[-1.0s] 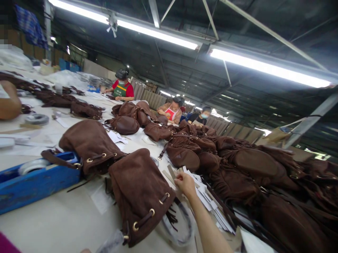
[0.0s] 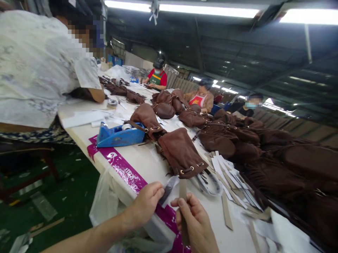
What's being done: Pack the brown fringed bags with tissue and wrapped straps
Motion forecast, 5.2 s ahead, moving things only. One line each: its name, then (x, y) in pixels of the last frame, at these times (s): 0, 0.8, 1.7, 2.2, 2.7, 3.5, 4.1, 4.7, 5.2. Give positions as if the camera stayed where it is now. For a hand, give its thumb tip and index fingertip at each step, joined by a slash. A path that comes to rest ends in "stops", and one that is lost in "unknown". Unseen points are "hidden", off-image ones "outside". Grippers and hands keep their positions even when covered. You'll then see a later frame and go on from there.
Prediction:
tissue-wrapped strap: (168, 190) (161, 190) (164, 189) (164, 185) (161, 181) (157, 178) (156, 180) (158, 179) (158, 176)
cardboard strip: (183, 204) (170, 200) (165, 211) (158, 192) (159, 190) (157, 179) (158, 182) (158, 180) (158, 175)
left hand: (166, 190)/(161, 199) (158, 196)/(156, 200) (157, 195)/(156, 200) (156, 192)/(154, 196) (155, 186)/(152, 191) (151, 187)/(153, 191) (151, 185)/(151, 189) (150, 185)/(153, 183) (152, 181)/(151, 180)
right hand: (178, 197)/(177, 203) (170, 193)/(169, 196) (160, 194)/(159, 197) (163, 189)/(169, 193) (167, 204)/(164, 194) (160, 184)/(162, 189) (158, 181)/(161, 184) (159, 176)/(160, 180) (158, 175)/(160, 170)

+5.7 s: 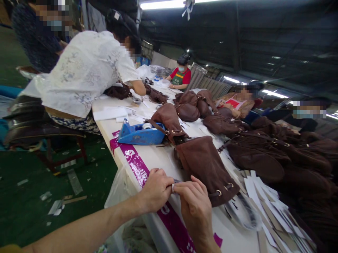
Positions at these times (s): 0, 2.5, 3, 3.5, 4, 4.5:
tissue-wrapped strap: (175, 186) hidden hidden (211, 222) stops
cardboard strip: (173, 188) hidden hidden (204, 220) stops

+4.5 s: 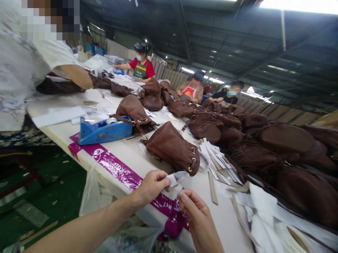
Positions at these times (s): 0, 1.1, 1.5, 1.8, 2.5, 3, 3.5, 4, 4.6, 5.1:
tissue-wrapped strap: (176, 180) (170, 180) (171, 179) (171, 180) (176, 173) (179, 173) (178, 177) (178, 177) (178, 180) (178, 182)
left hand: (173, 181)/(170, 188) (171, 183)/(171, 189) (171, 182)/(171, 189) (171, 183)/(170, 190) (179, 175)/(177, 185) (178, 173)/(175, 185) (178, 176)/(173, 184) (178, 175)/(173, 182) (175, 178)/(171, 185) (176, 185)/(175, 192)
right hand: (183, 194)/(181, 202) (176, 194)/(173, 191) (182, 194)/(179, 188) (181, 194)/(180, 186) (180, 199)/(191, 183) (174, 199)/(191, 185) (192, 213)/(183, 197) (192, 193)/(183, 190) (173, 187)/(173, 197) unknown

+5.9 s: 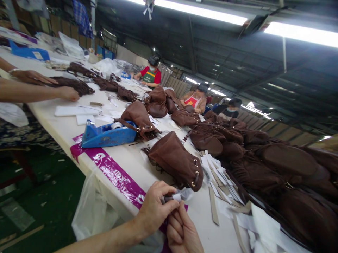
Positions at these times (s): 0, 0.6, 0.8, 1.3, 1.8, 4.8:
brown fringed drawstring bag: (175, 160) (175, 160) (178, 158) (176, 146) (173, 142) (173, 133)
tissue-wrapped strap: (177, 197) (185, 216) (183, 194) (181, 159) stops
tissue-wrapped strap: hidden hidden hidden (191, 170) (227, 155) outside
cardboard strip: (176, 197) (176, 207) hidden hidden hidden hidden
left hand: (175, 202)/(177, 197) (171, 199)/(179, 199) (175, 180)/(193, 175) (172, 141)/(175, 141) (162, 141)/(164, 142) (189, 147)/(185, 149)
right hand: (181, 202)/(175, 207) (185, 206)/(182, 221) unknown

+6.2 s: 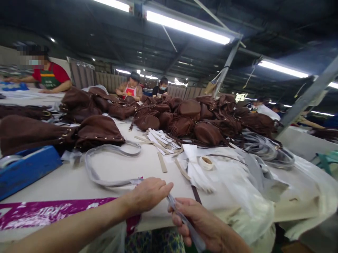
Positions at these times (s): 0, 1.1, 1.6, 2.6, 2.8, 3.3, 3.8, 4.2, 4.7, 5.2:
tissue-wrapped strap: (114, 183) (93, 183) (94, 182) (94, 182) (92, 182) (96, 178) (96, 179) (93, 176) (99, 174) (91, 183)
left hand: (165, 195)/(171, 191) (151, 186)/(153, 188) (157, 188)/(158, 188) (153, 198)/(154, 197) (153, 192)/(155, 187) (155, 193)/(155, 192) (159, 194)/(160, 191) (158, 194)/(158, 191) (157, 188)/(159, 189) (158, 191)/(161, 190)
right hand: (172, 202)/(170, 210) (164, 180)/(160, 184) (163, 176)/(165, 188) (162, 185)/(158, 191) (161, 186)/(158, 195) (163, 194)/(161, 195) (167, 189)/(163, 191) (167, 193)/(168, 198) (168, 191)/(168, 194) (169, 191)/(166, 191)

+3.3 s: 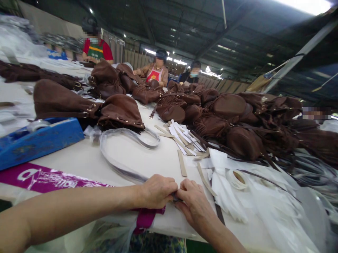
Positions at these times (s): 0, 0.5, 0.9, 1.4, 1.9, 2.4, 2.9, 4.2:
tissue-wrapped strap: (111, 162) (111, 163) (108, 159) (115, 158) (106, 166) (110, 168) (112, 169) (127, 167)
left hand: (171, 198)/(170, 196) (175, 201)/(176, 197) (174, 200)/(174, 196) (174, 193)/(175, 194) (174, 196)/(178, 196) (178, 194)/(180, 194) (174, 193)/(177, 193) (171, 197)/(175, 196)
right hand: (180, 202)/(178, 204) (186, 198)/(180, 199) (184, 201)/(184, 208) (185, 199)/(184, 202) (187, 200)/(183, 199) (187, 196)/(184, 195) (186, 192)/(183, 192) (186, 199)/(184, 198)

